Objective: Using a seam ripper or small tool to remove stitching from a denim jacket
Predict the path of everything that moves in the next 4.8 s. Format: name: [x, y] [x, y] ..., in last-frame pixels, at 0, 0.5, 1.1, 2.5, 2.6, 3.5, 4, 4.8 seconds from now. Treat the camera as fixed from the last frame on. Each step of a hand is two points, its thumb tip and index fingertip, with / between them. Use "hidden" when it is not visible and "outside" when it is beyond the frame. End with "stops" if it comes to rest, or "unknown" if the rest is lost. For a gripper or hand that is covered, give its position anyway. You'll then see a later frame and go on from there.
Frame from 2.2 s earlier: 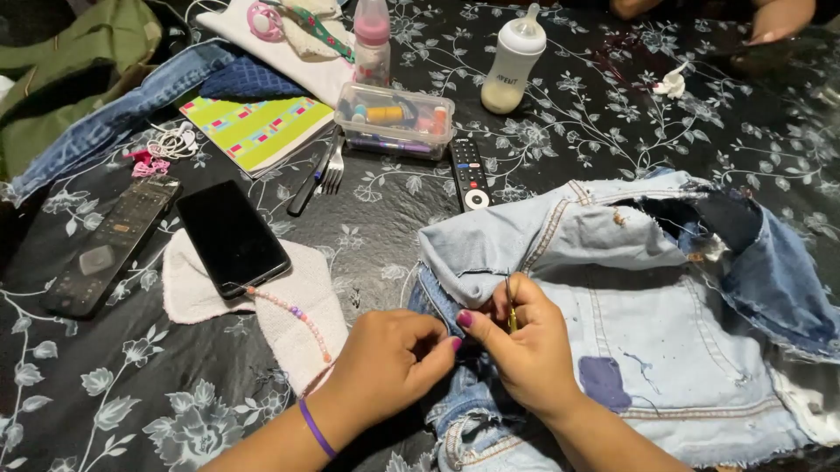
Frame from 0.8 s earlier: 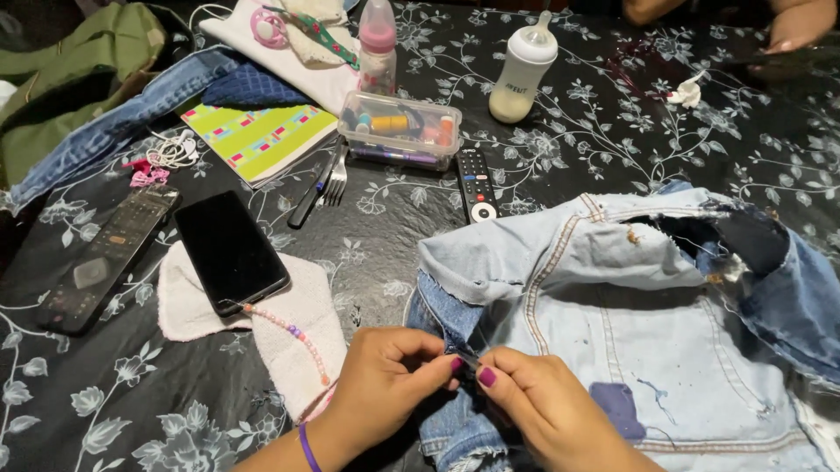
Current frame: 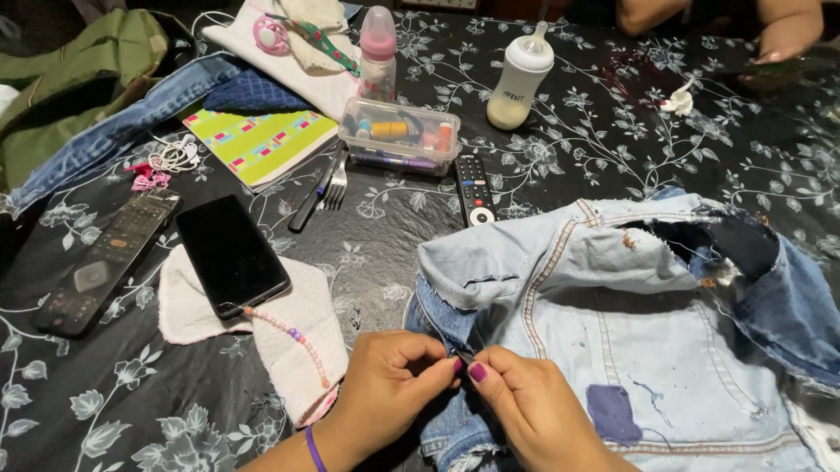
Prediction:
left hand: [460, 360]/[451, 379] [457, 355]/[449, 373] [452, 350]/[445, 369] [451, 351]/[436, 367] [449, 348]/[437, 365] [452, 357]/[431, 372] [444, 357]/[427, 367] [446, 355]/[424, 368]
right hand: [475, 369]/[478, 394] [480, 363]/[473, 395] [488, 357]/[482, 369] [480, 351]/[490, 372] [482, 353]/[493, 375] [476, 357]/[491, 378] [477, 355]/[484, 375] [472, 358]/[484, 382]

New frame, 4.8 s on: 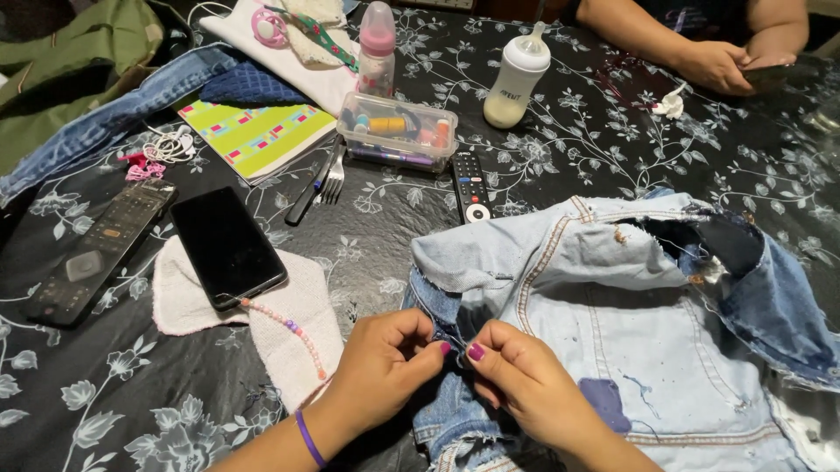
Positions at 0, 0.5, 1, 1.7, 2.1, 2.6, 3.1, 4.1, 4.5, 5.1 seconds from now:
yellow thread snips: [463, 346] [463, 344] [465, 345] [460, 342] [459, 342] [460, 343] [459, 343] [505, 345] [500, 336] [513, 331]
left hand: [445, 347]/[423, 359] [440, 347]/[421, 356] [439, 344]/[420, 354] [439, 340]/[420, 351] [437, 338]/[416, 351] [436, 342]/[417, 352] [440, 343]/[414, 353] [454, 346]/[418, 363] [443, 347]/[406, 366] [444, 349]/[408, 364]
right hand: [470, 350]/[481, 373] [471, 349]/[480, 368] [473, 351]/[481, 371] [467, 347]/[476, 366] [467, 345]/[468, 363] [465, 347]/[471, 366] [466, 343]/[463, 362] [455, 344]/[497, 346] [452, 339]/[493, 338] [463, 332]/[506, 331]

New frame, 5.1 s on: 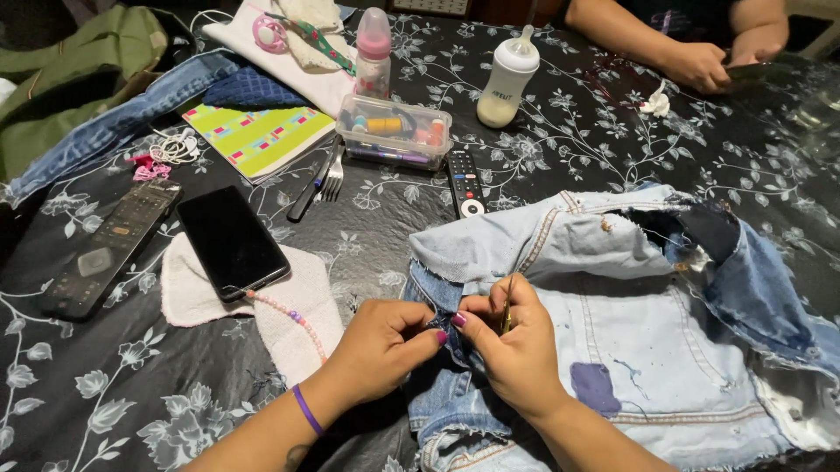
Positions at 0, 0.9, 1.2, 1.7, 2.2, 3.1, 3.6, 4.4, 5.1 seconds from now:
yellow thread snips: [507, 315] [493, 324] [462, 334] [463, 332] [463, 331] [460, 329] [460, 330] [481, 331] [506, 328]
right hand: [459, 317]/[500, 315] [485, 325]/[477, 327] [468, 339]/[471, 355] [468, 334]/[475, 358] [469, 332]/[477, 350] [465, 328]/[468, 345] [463, 329]/[466, 346] [475, 312]/[467, 331] [475, 333]/[487, 317]

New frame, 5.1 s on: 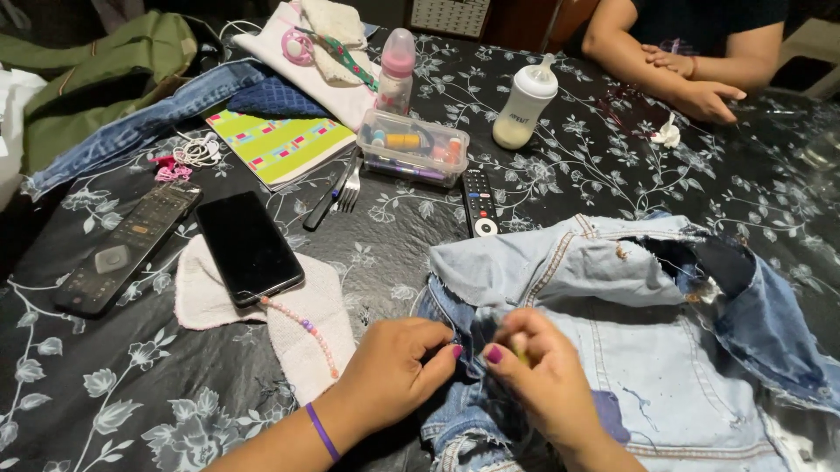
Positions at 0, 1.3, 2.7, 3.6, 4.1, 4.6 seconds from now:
light blue denim jacket: [613, 344] [610, 340] [597, 337] stops
yellow thread snips: [520, 347] [529, 390] [492, 381] [490, 381] stops
right hand: [488, 351]/[501, 335] [507, 350]/[490, 371] [478, 354]/[474, 371] [476, 353]/[476, 370] [471, 353]/[480, 366] [473, 350]/[476, 363]

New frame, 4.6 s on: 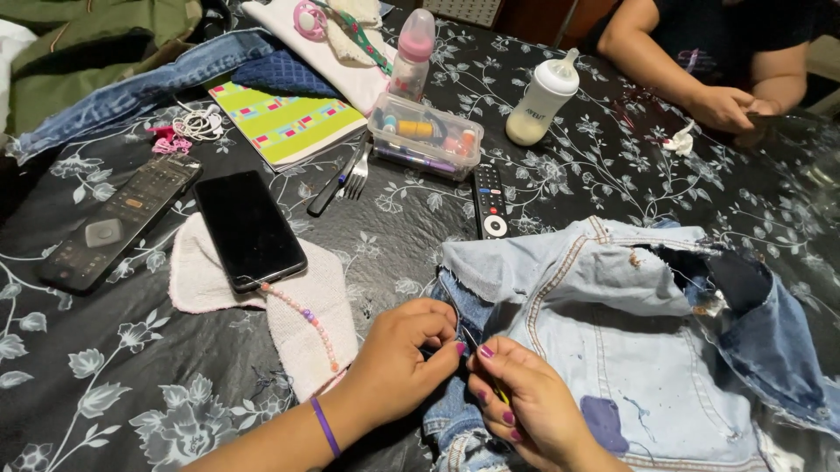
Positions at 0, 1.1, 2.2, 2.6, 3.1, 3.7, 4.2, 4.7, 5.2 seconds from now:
yellow thread snips: [491, 378] [539, 348] [538, 325] [508, 394] [491, 371] [491, 372] [492, 368] [508, 360] [495, 370]
left hand: [457, 346]/[448, 355] [453, 348]/[444, 358] [444, 348]/[449, 333] [448, 345]/[457, 324] [448, 351]/[458, 330] stops
right hand: [480, 349]/[482, 363] [492, 344]/[533, 336] [510, 324]/[518, 325] [492, 354]/[478, 388] [493, 344]/[467, 374] [491, 346]/[471, 372] [487, 344]/[477, 373] [503, 327]/[485, 352] [488, 339]/[475, 374]

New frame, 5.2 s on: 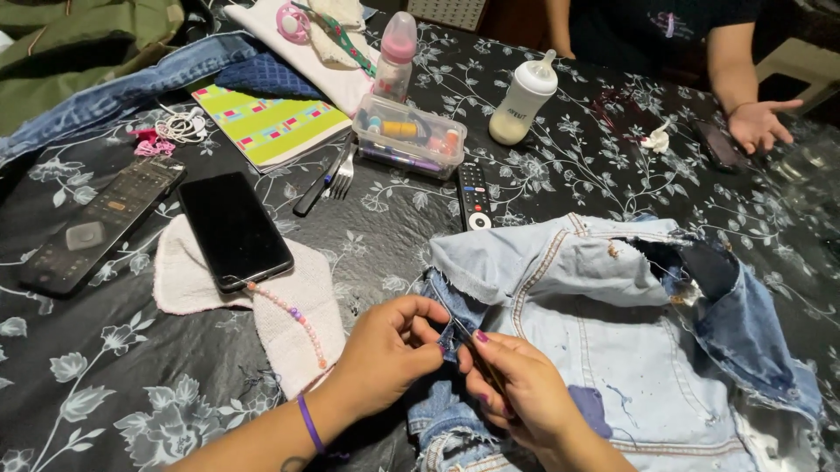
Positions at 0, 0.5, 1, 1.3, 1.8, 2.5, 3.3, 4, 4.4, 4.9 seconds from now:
light blue denim jacket: [600, 342] [603, 342] [604, 342] [604, 342] [605, 342] [613, 349] [619, 350] [612, 342] stops
yellow thread snips: [482, 362] [483, 361] [483, 362] [480, 361] [489, 356] [494, 332] [512, 318] [508, 365] [484, 356] [480, 357]
left hand: [439, 352]/[448, 325] [449, 362]/[456, 340] [443, 354]/[445, 335] [445, 359]/[450, 341] [433, 357]/[440, 338] [459, 343]/[438, 354] [464, 355]/[435, 372] [461, 347]/[441, 359] [461, 349]/[445, 358] [462, 350]/[449, 359]
right hand: [474, 332]/[463, 366] [475, 330]/[466, 364] [474, 335]/[463, 368] [471, 335]/[462, 367] [482, 328]/[475, 361] [461, 329]/[495, 343] [474, 327]/[496, 319] [490, 376]/[498, 378] [483, 365]/[493, 375] [482, 368]/[494, 380]

